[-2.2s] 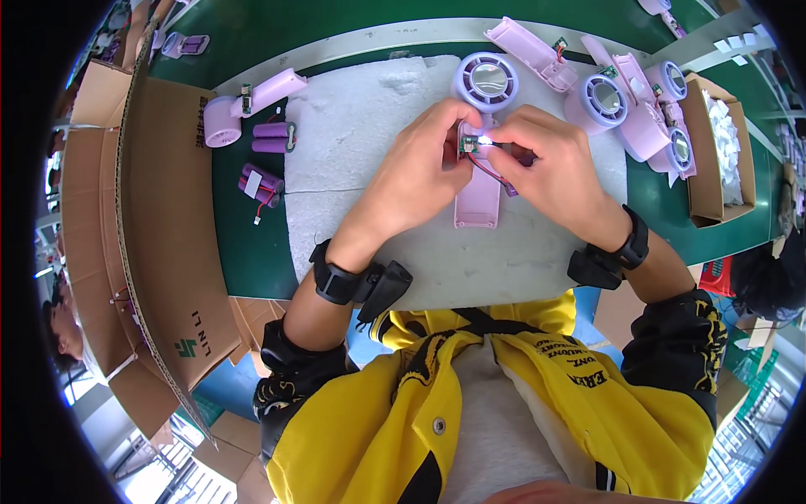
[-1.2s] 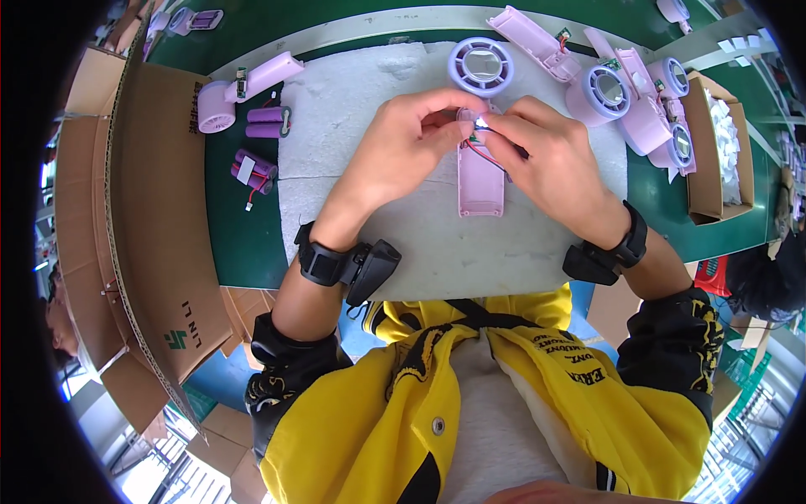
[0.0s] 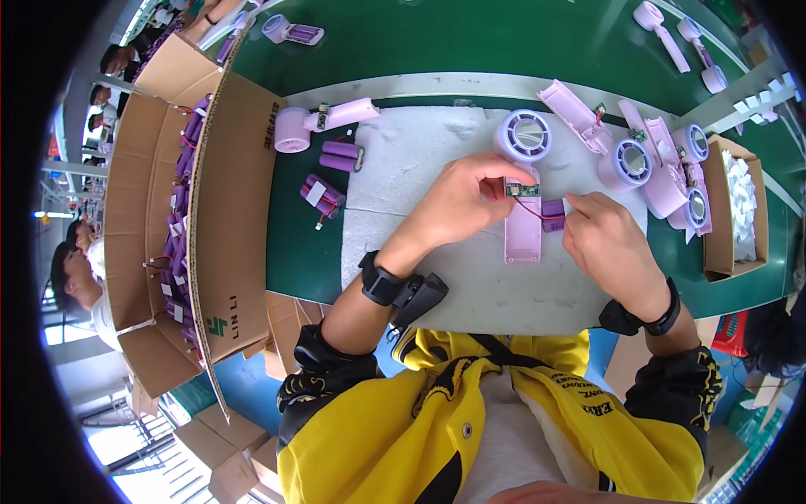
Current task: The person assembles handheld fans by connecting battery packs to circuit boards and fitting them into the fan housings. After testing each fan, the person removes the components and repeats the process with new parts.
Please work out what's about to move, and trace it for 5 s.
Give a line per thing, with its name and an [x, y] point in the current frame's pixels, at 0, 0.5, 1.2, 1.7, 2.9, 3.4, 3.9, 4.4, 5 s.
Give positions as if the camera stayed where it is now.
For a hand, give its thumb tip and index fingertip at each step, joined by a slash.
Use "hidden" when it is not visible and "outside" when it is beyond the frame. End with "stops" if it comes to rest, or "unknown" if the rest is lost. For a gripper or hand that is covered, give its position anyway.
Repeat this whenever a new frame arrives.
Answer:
lilac handheld fan housing: [523, 192] [553, 184] [557, 176] [540, 182] [520, 186] [522, 184] [527, 180] [523, 173] [541, 169]
purple battery pack: [554, 215] [554, 215] [554, 215] [577, 244] [522, 231] [523, 226] [526, 222] [523, 212] [542, 210]
left hand: [506, 204]/[533, 184] [534, 204]/[552, 182] [541, 196]/[557, 176] [525, 203]/[543, 179] [509, 196]/[529, 174] [509, 194]/[532, 175] [511, 192]/[529, 169] [519, 212]/[531, 168] [526, 212]/[536, 171]
right hand: [576, 233]/[580, 228] [596, 225]/[597, 215] [728, 178]/[732, 163] [583, 251]/[565, 203] [528, 269]/[526, 205] [530, 259]/[529, 213] [528, 252]/[540, 222] [523, 252]/[538, 212] [537, 246]/[528, 190]

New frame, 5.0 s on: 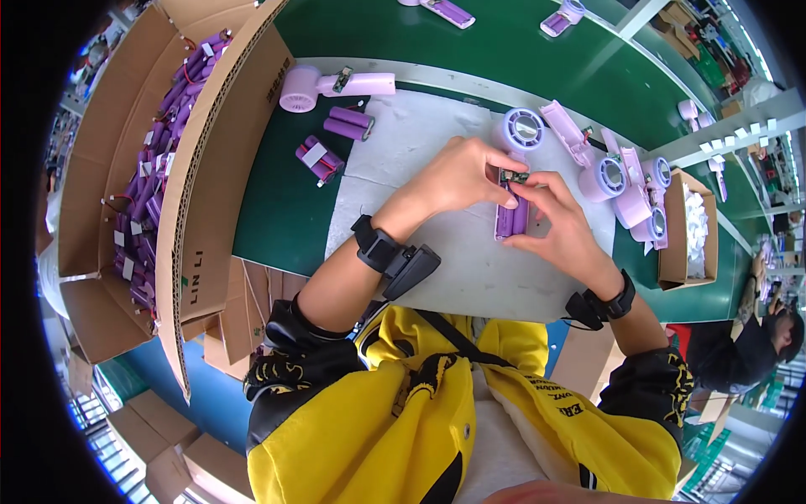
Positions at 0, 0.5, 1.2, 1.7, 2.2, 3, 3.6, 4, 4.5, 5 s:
lilac handheld fan housing: [515, 176] [518, 71] [552, 66] stops
purple battery pack: [511, 214] [517, 90] [552, 83] [552, 83] [552, 83] [552, 83] [552, 83] [552, 83] [552, 83] hidden
lilac handheld fan housing: [334, 86] [334, 86] [479, 89] [524, 179] [509, 179] [506, 182] [508, 185] [514, 187] stops
purple battery pack: [349, 123] [349, 123] [349, 123] [343, 126] [446, 105] [557, 207] [541, 211] [531, 213] [529, 215] [543, 208]
left hand: [507, 207]/[519, 172] [491, 133]/[486, 120] [422, 86]/[412, 84] [389, 129]/[392, 105] [427, 101]/[443, 84] [493, 204]/[501, 163] [481, 211]/[486, 188] [485, 204]/[499, 187] [475, 199]/[495, 195] [484, 205]/[501, 189]
right hand: [512, 241]/[513, 187] [505, 113]/[507, 82] [502, 108]/[507, 102] [521, 239]/[524, 235] [513, 235]/[518, 229] [555, 179]/[545, 168] [506, 203]/[501, 184] [505, 206]/[506, 194] [502, 210]/[505, 198] [526, 205]/[516, 183]

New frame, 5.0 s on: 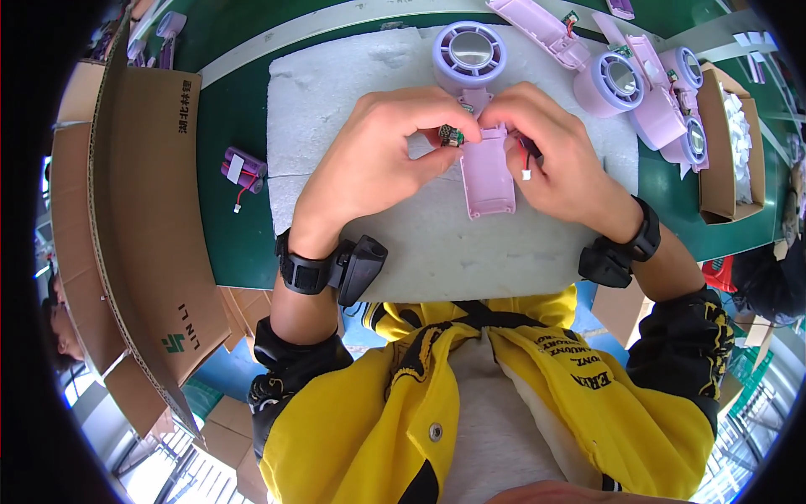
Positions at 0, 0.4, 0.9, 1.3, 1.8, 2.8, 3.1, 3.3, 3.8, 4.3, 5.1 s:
purple battery pack: [530, 147] [533, 148] [536, 149] [546, 141] [546, 144] [531, 163] [527, 143] [532, 140] [537, 131] stops
left hand: [452, 158]/[466, 135] [489, 174]/[495, 150] [474, 132]/[477, 127] [470, 127]/[481, 119] [456, 156]/[482, 122] [452, 141]/[473, 102] [459, 142]/[483, 97] [464, 141]/[483, 98] [468, 136]/[477, 110] [468, 135]/[477, 108] [464, 143]/[480, 109]
right hand: [512, 142]/[487, 121] [514, 140]/[485, 96] [504, 137]/[504, 117] [498, 141]/[499, 130] [500, 144]/[496, 134] [487, 153]/[489, 143] [490, 139]/[493, 107] [492, 138]/[490, 99] [496, 134]/[496, 94] [493, 132]/[492, 93] [500, 132]/[500, 110]

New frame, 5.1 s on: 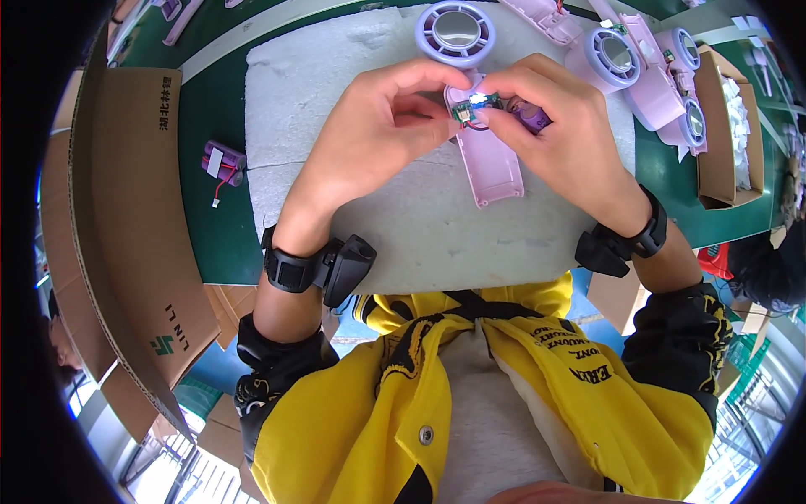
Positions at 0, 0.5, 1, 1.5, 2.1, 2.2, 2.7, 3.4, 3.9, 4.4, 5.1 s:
lilac handheld fan housing: [477, 111] [477, 113] [480, 113] [432, 93] [435, 101] [435, 102] [439, 100] [431, 103] [436, 95] [444, 98] [444, 102]
purple battery pack: [530, 116] [532, 114] [545, 130] [502, 115] [491, 116] [491, 116] [491, 116] [491, 116] [501, 116] [503, 180] [478, 163]
left hand: [451, 127]/[468, 92] [453, 114]/[472, 89] [453, 113]/[484, 88] [413, 104]/[450, 71] [423, 111]/[458, 81] [425, 111]/[458, 81] [431, 105]/[462, 78] [422, 111]/[448, 78] [428, 110]/[449, 76] [438, 119]/[459, 83] [444, 113]/[461, 82]
right hand: [489, 115]/[488, 91] [494, 110]/[494, 89] [503, 124]/[499, 103] [523, 114]/[519, 93] [517, 135]/[527, 132] [516, 133]/[528, 132] [510, 122]/[518, 111] [637, 99]/[637, 85] [512, 125]/[487, 76] [518, 210]/[454, 109] [500, 214]/[468, 117]

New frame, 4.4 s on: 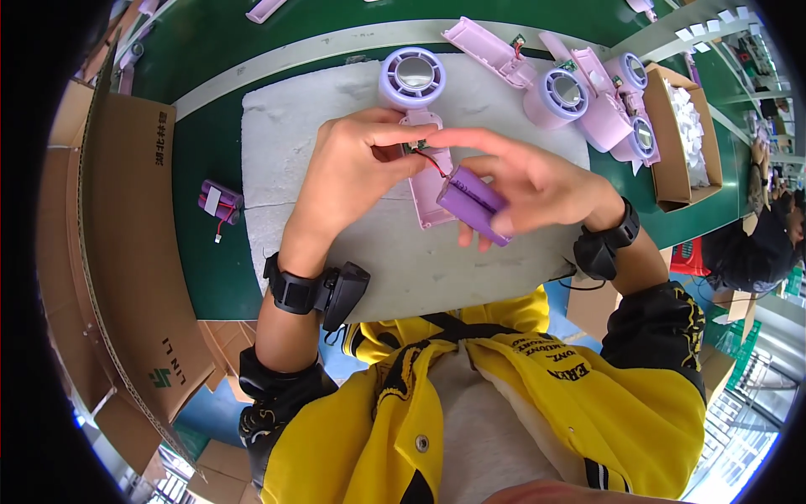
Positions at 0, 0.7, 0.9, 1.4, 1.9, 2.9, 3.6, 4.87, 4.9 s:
lilac handheld fan housing: [423, 141] [428, 142] [429, 143] [434, 138] [434, 133] outside stops
purple battery pack: [476, 207] [457, 193] [441, 193] [445, 183] [442, 176] outside stops
purple battery pack: [219, 202] [219, 202] [219, 202] [219, 202] [219, 202] [219, 202] [277, 116] [462, 195] [465, 195]
left hand: [416, 159]/[433, 126] [421, 154]/[435, 125] [419, 152]/[432, 124] [409, 152]/[440, 125] [428, 168]/[436, 124] [380, 99]/[369, 78] [393, 118]/[391, 114] [228, 40]/[224, 17] [238, 44]/[233, 20]
right hand: [491, 233]/[430, 150] [475, 240]/[442, 156] [456, 235]/[434, 161] [462, 221]/[449, 176] [445, 218]/[441, 151] [339, 48]/[324, 20] [324, 28]/[333, 80] [398, 173]/[417, 182] [399, 168]/[419, 180]

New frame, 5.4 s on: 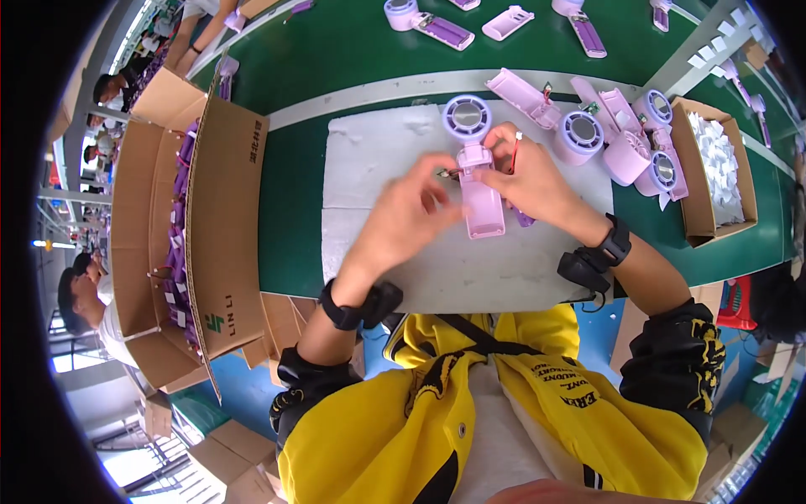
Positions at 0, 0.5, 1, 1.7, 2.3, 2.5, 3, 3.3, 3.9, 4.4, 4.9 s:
purple battery pack: [521, 214] [514, 188] [515, 188] [513, 190] [512, 193] [523, 196] [542, 182] [551, 178] [545, 186] [522, 191] [516, 179]
left hand: [470, 213]/[458, 182] [474, 197]/[470, 175] [471, 198]/[479, 181] [468, 204]/[479, 191] [488, 182]/[481, 182] [491, 183]/[491, 185] [508, 181]/[512, 177] [512, 178]/[516, 172] [506, 192]/[513, 176] [469, 194]/[479, 169] [464, 191]/[467, 161]
right hand: [479, 169]/[488, 152] [497, 182]/[493, 153] [496, 194]/[490, 181] [506, 195]/[496, 174] [503, 190]/[507, 179] [506, 191]/[513, 183] [527, 187]/[527, 179] [534, 176]/[533, 168] [529, 186]/[521, 176] [498, 199]/[491, 186] [497, 197]/[491, 187]

